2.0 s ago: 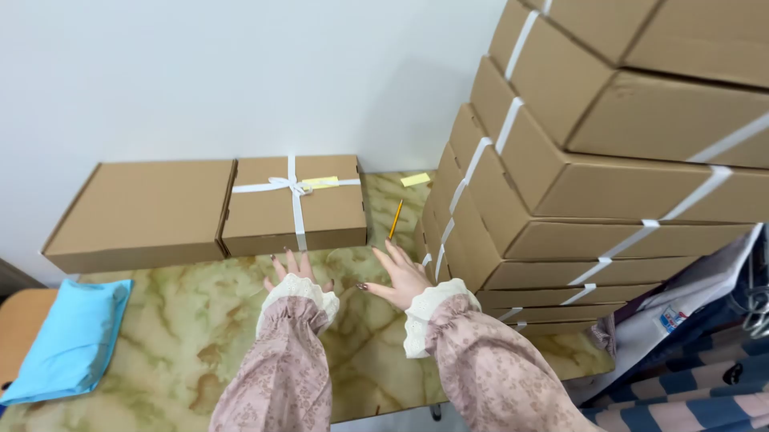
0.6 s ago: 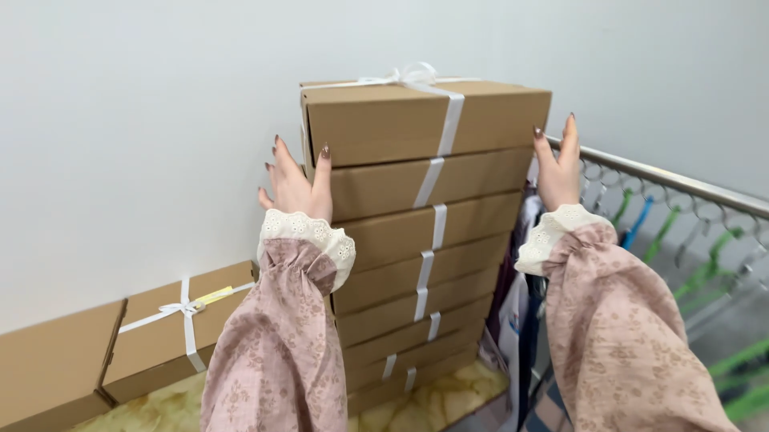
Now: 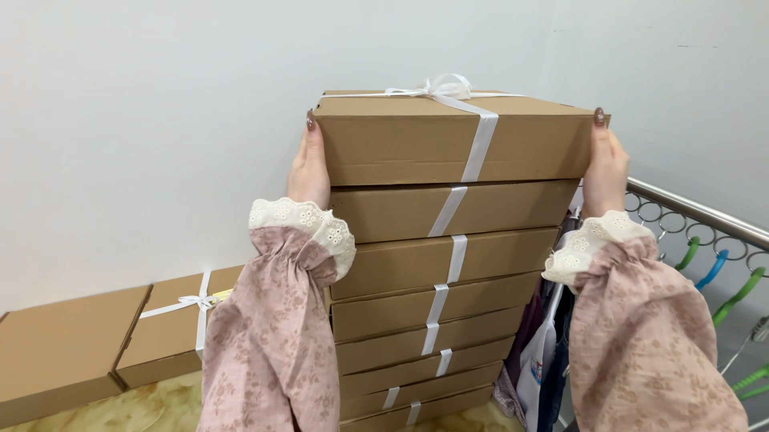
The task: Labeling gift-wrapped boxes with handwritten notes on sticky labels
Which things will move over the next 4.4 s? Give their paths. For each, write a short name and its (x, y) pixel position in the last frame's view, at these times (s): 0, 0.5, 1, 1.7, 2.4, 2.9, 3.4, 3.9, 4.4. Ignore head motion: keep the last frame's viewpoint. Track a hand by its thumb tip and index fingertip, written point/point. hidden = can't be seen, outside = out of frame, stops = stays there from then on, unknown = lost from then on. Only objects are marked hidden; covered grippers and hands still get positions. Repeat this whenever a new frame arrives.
cardboard box tied with white ribbon: (454, 134) (452, 137) (457, 140) (330, 168) (162, 399) outside outside outside outside
left hand: (308, 118)/(308, 122) (289, 102)/(300, 107) (299, 127)/(323, 139) outside outside outside outside outside (161, 364)/(148, 343)
right hand: (590, 118)/(577, 120) (613, 107)/(599, 98) (611, 126)/(583, 117) (454, 156)/(447, 138) outside outside outside/(221, 425) (218, 422)/(243, 407) (266, 354)/(271, 352)

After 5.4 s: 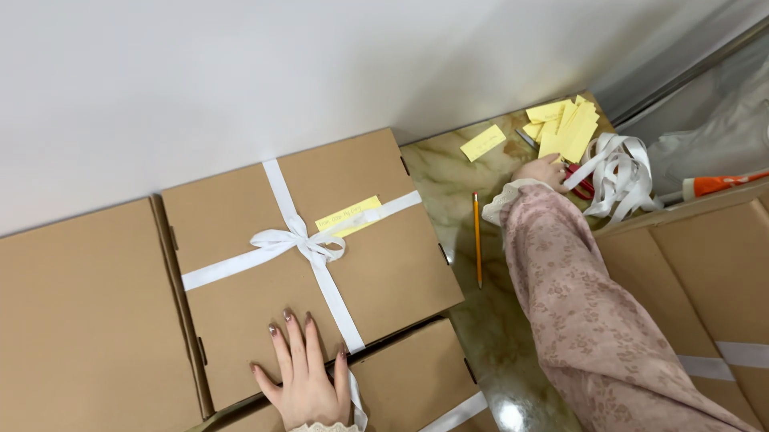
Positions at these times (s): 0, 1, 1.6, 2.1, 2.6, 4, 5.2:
yellow sticky label: (553, 142) (431, 308) outside outside outside outside outside
yellow pencil with red eraser: (477, 240) (477, 240) (477, 240) (477, 240) (486, 243) (519, 417) (446, 398)
left hand: (341, 351)/(308, 317) (346, 384)/(319, 355) outside/(368, 431) outside outside (392, 395)/(375, 388) outside
right hand: (528, 167)/(559, 159) (464, 297)/(460, 289) outside/(444, 420) (475, 260)/(491, 254) (487, 264)/(488, 264) (446, 377)/(432, 379) (373, 384)/(388, 399)

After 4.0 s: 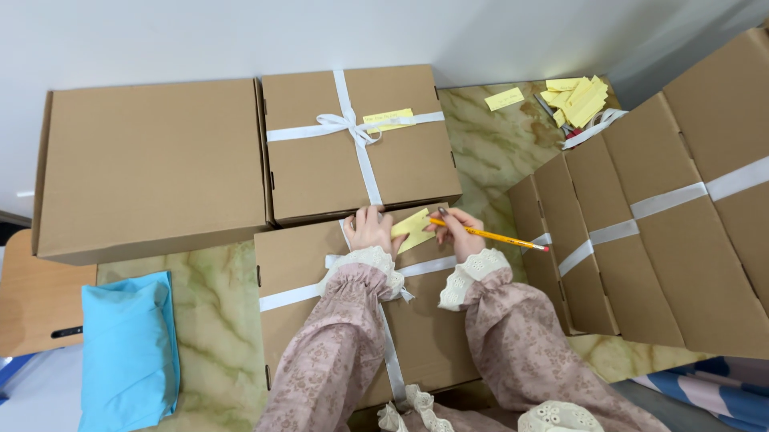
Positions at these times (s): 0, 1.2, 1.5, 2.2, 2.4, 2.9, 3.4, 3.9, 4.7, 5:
yellow pencil with red eraser: (487, 234) (438, 227) (435, 230) (438, 225) (436, 225) (437, 225) stops
left hand: (400, 241)/(389, 228) (398, 279)/(393, 250) stops
right hand: (442, 212)/(432, 216) (389, 220)/(397, 234) (386, 222)/(396, 234) (387, 222)/(400, 235) (388, 221)/(400, 235) (389, 220)/(402, 234) (391, 218)/(403, 235) (394, 216)/(405, 233) stops

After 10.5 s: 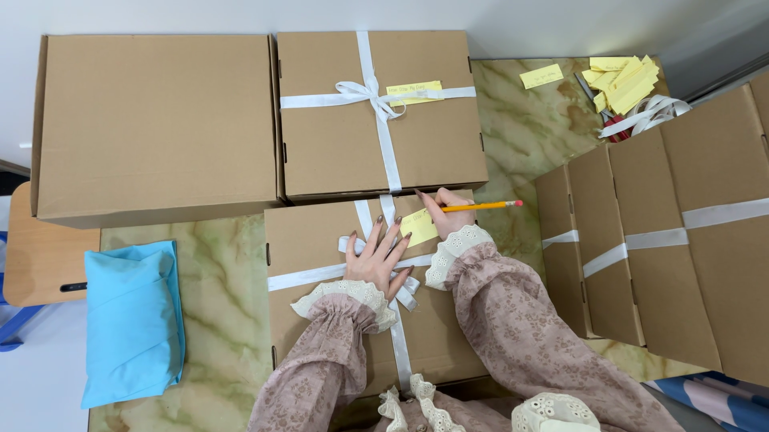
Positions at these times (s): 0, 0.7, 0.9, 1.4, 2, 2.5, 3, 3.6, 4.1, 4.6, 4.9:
yellow pencil with red eraser: (477, 208) (478, 206) (476, 205) (493, 196) (488, 207) (487, 210) (487, 205) (485, 210) (485, 209) (489, 208) (493, 205)
right hand: (422, 195)/(435, 214) (426, 196)/(436, 215) (426, 195)/(437, 215) (434, 188)/(437, 197) (430, 199)/(431, 197) (434, 191)/(438, 209) (435, 190)/(443, 214) stops

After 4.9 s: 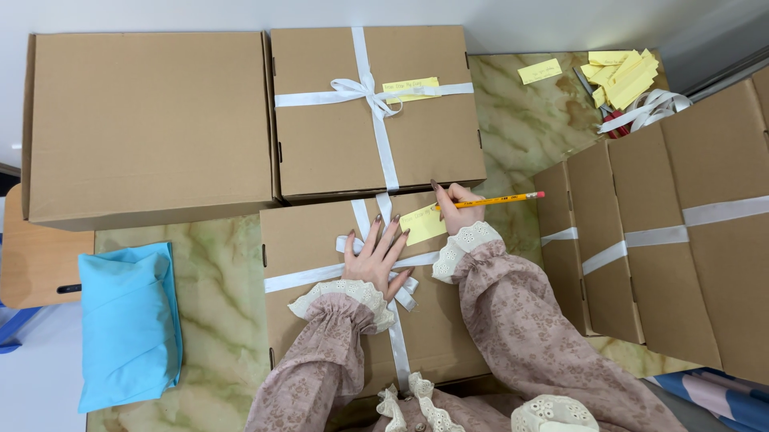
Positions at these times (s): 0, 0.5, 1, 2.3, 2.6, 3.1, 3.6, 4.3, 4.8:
yellow pencil with red eraser: (490, 202) (494, 208) (486, 206) (486, 205) (491, 204) (488, 203) (496, 198) (464, 218) (457, 223)
right hand: (433, 187)/(442, 210) (437, 187)/(444, 210) (431, 191)/(444, 210) (434, 190)/(446, 210) (438, 190)/(447, 210) (438, 189)/(448, 210) (440, 187)/(447, 208) (407, 211)/(419, 227) (403, 216)/(418, 230)

